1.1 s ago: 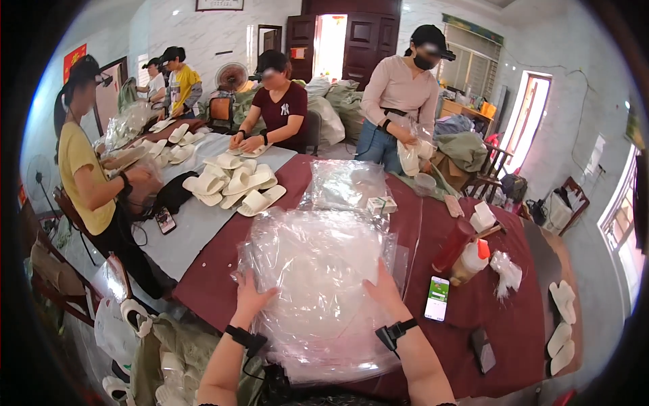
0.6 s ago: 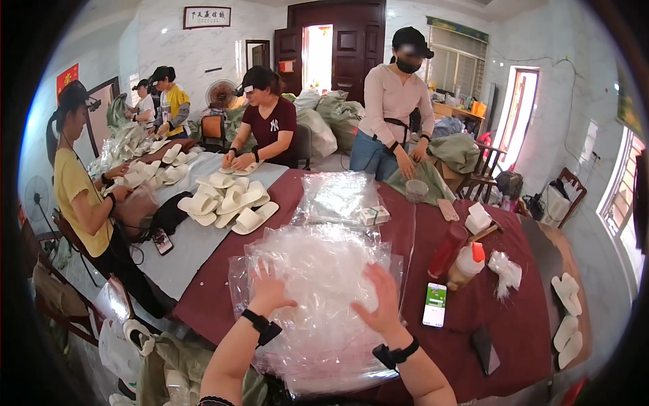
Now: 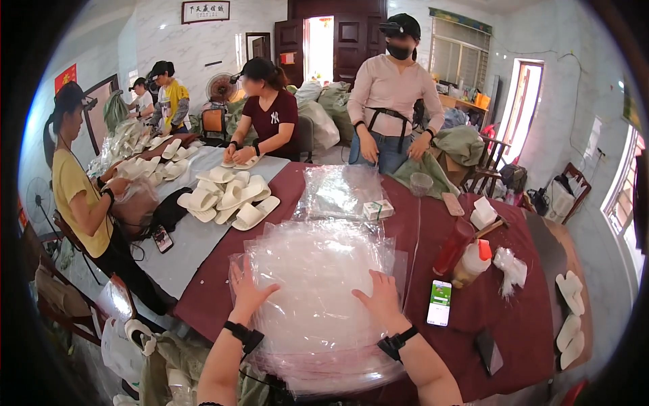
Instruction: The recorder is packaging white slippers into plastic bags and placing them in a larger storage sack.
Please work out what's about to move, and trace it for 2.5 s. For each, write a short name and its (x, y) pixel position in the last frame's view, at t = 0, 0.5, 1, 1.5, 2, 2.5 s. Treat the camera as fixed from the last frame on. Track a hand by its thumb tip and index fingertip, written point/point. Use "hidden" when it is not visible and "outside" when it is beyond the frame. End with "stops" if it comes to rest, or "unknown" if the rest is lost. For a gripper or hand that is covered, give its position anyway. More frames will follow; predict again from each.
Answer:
left hand: (278, 288)/(246, 256) (270, 288)/(244, 276) (260, 320)/(238, 304) (281, 298)/(258, 274) (296, 305)/(275, 280) (274, 285)/(264, 270)
right hand: (356, 292)/(372, 269) (356, 282)/(388, 263) (341, 292)/(379, 265) (361, 291)/(385, 273) (371, 294)/(391, 267) (336, 326)/(343, 300)

